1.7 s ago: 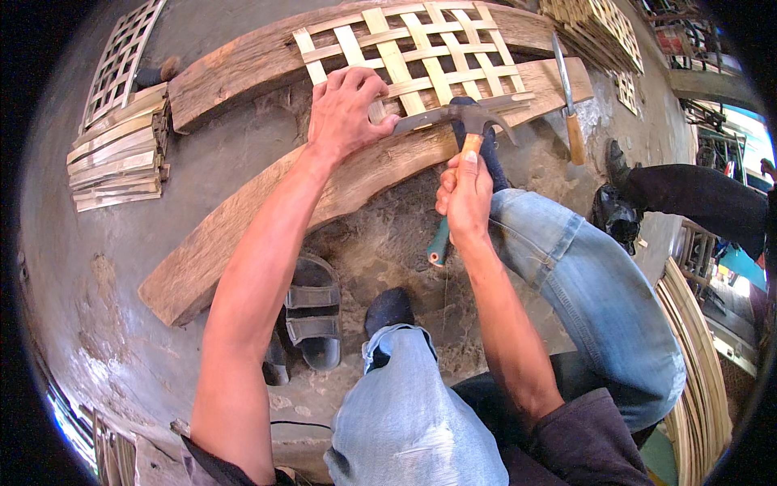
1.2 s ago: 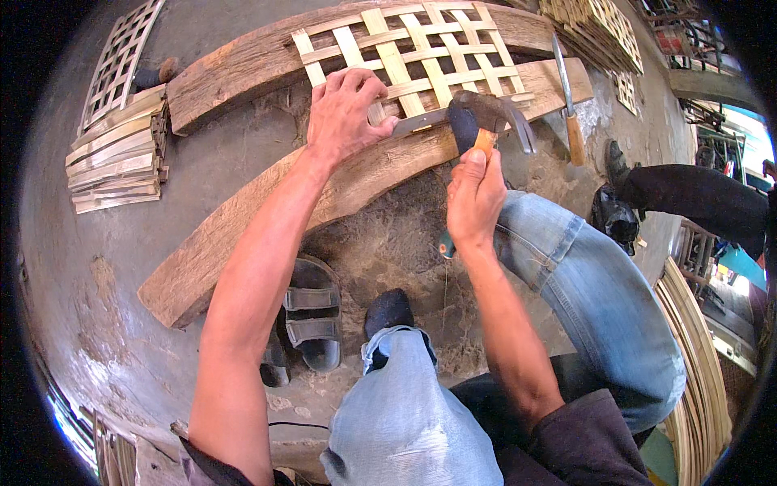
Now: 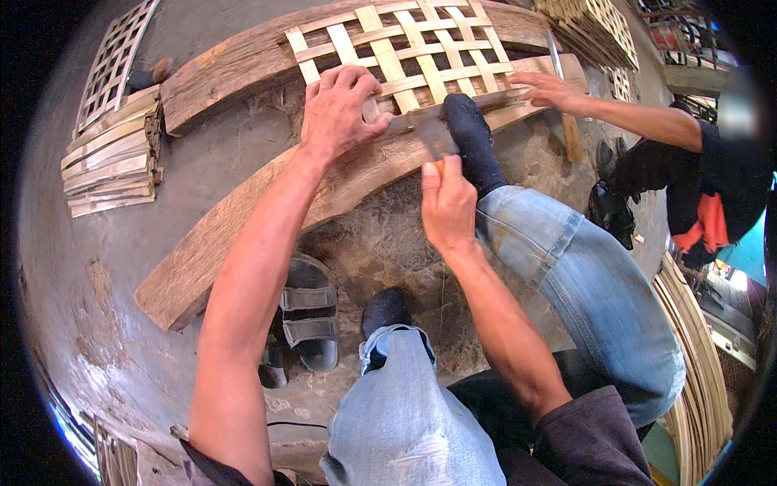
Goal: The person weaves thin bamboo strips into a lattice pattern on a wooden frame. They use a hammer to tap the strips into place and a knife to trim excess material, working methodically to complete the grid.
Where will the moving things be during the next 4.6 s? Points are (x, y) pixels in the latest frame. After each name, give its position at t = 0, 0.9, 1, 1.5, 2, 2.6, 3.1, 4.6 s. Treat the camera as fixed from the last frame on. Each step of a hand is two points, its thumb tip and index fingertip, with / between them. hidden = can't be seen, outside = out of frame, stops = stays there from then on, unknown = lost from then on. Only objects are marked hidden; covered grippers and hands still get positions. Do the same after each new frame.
claw hammer with orange and green handle: (439, 158) (455, 134) (452, 137) (456, 131) (689, 122) (566, 172) (507, 169) (445, 162)
right hand: (425, 162)/(434, 163) (449, 145)/(449, 157) (446, 147)/(447, 158) (455, 145)/(448, 147) (684, 124)/(655, 113) (561, 179)/(545, 171) (496, 176)/(489, 178) (438, 168)/(436, 171)

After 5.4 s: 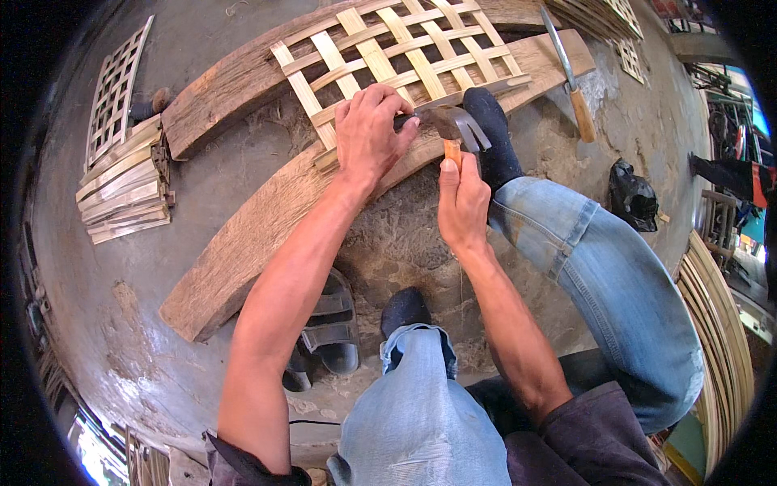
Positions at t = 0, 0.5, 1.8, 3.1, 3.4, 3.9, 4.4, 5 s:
claw hammer with orange and green handle: (452, 148) (453, 143) (448, 138) (415, 158) (446, 154) (468, 136) (476, 119) (439, 152)
left hand: (412, 125)/(406, 113) (410, 123)/(406, 116) (382, 124)/(365, 92) (372, 122)/(365, 92) (376, 124)/(365, 92) (375, 125)/(363, 90) (378, 123)/(364, 89) (382, 130)/(369, 96)
right hand: (447, 158)/(448, 164) (444, 152)/(448, 155) (442, 149)/(447, 143) (410, 170)/(426, 167) (436, 162)/(443, 163) (448, 146)/(452, 148) (457, 134)/(456, 148) (437, 158)/(446, 156)

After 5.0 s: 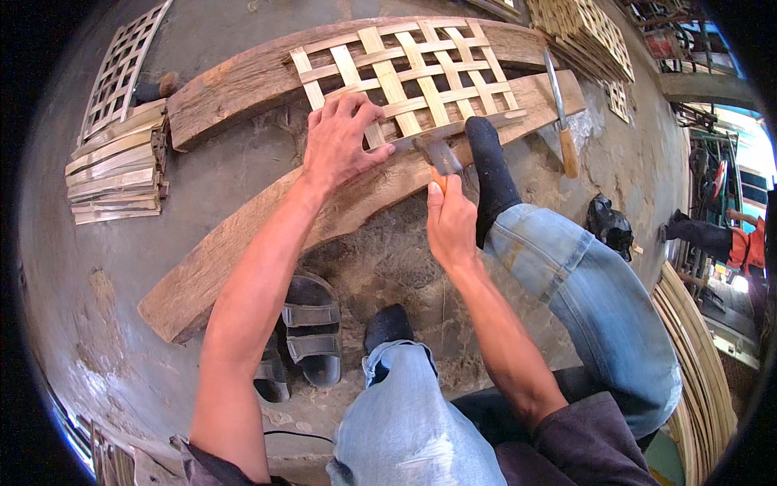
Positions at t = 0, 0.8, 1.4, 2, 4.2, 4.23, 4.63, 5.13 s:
claw hammer with orange and green handle: (438, 176) outside hidden (625, 9) (535, 118) (536, 118) (530, 115) (529, 119)
woven bamboo lattice panel: (409, 77) (409, 77) (409, 77) (409, 77) (405, 112) stops
left hand: (384, 150)/(377, 115) (389, 153)/(383, 115) (390, 171)/(374, 113) (381, 162)/(370, 119) (386, 182)/(383, 164) stops
right hand: (437, 182)/(444, 181) outside unknown

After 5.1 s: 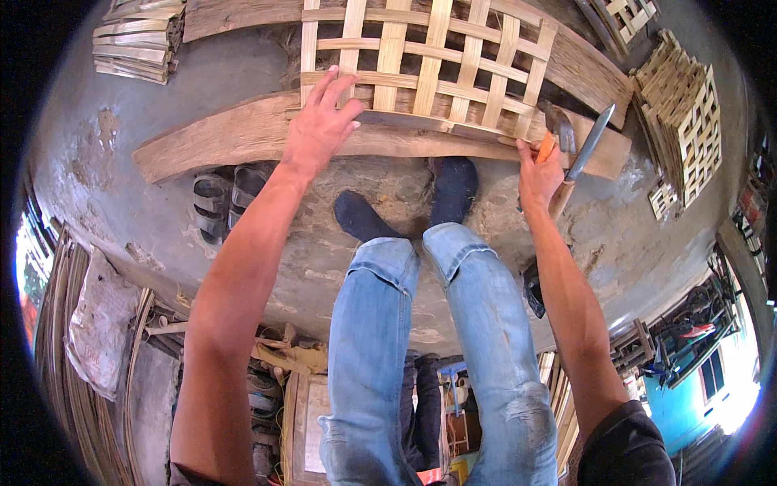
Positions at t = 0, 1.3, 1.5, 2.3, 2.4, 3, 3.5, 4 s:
claw hammer with orange and green handle: (546, 147) (546, 148) (545, 148) (551, 149) (551, 149) (551, 145) (549, 146) (573, 177)
left hand: (354, 125)/(356, 111) (355, 123)/(356, 112) (355, 129)/(358, 110) (351, 127)/(359, 111) (352, 127)/(360, 111) (354, 131)/(358, 105) (441, 172)/(458, 132) (446, 175)/(457, 131)
right hand: (516, 141)/(536, 147) (519, 144)/(537, 150) (518, 144)/(534, 149) (522, 147)/(536, 149) (522, 147)/(536, 149) (522, 145)/(535, 149) (520, 145)/(534, 148) (555, 172)/(558, 180)

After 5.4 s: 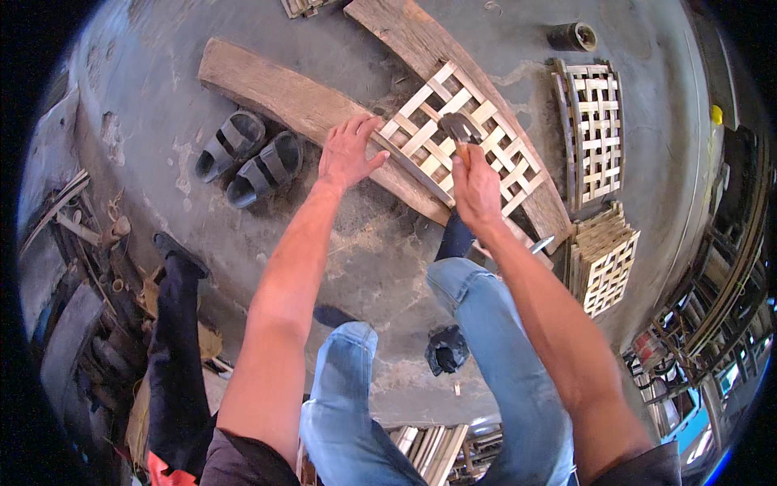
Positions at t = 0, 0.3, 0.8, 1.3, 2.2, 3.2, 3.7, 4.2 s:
claw hammer with orange and green handle: (464, 151) (452, 200) (423, 207) (425, 209) (419, 205) (438, 205) (436, 195) (432, 198)
left hand: (385, 158)/(382, 119) (407, 151)/(405, 101) (403, 151)/(409, 92) (401, 149)/(409, 92) (400, 148)/(407, 91) (407, 149)/(411, 90) stops
right hand: (457, 161)/(464, 156) (440, 202)/(441, 197) (417, 207)/(421, 201) (417, 206)/(422, 202) (410, 205)/(423, 198) (430, 206)/(438, 204) (427, 197)/(434, 200) (423, 197)/(433, 200)

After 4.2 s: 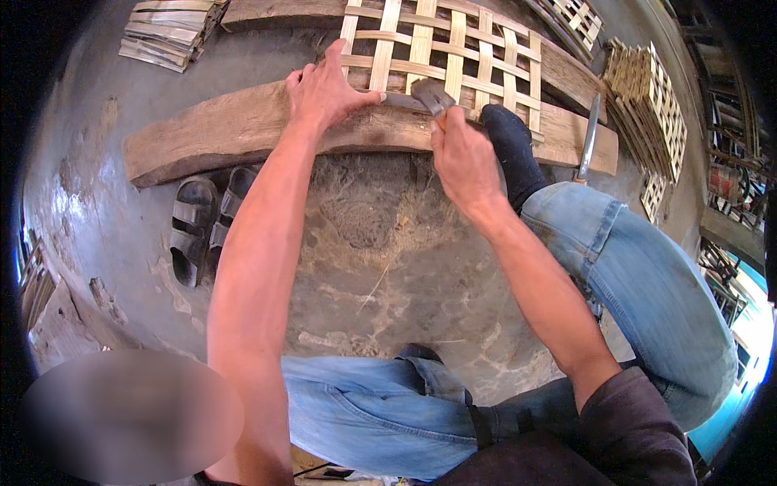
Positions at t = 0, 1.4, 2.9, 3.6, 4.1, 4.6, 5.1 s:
claw hammer with orange and green handle: (442, 118) (469, 125) (447, 120) (448, 121) (458, 119) (477, 132) (439, 139)
right hand: (430, 123)/(446, 121) (443, 124)/(447, 124) (444, 132)/(447, 132) (446, 136)/(454, 146) (445, 133)/(451, 148) (465, 147)/(451, 160) (441, 147)/(440, 161)

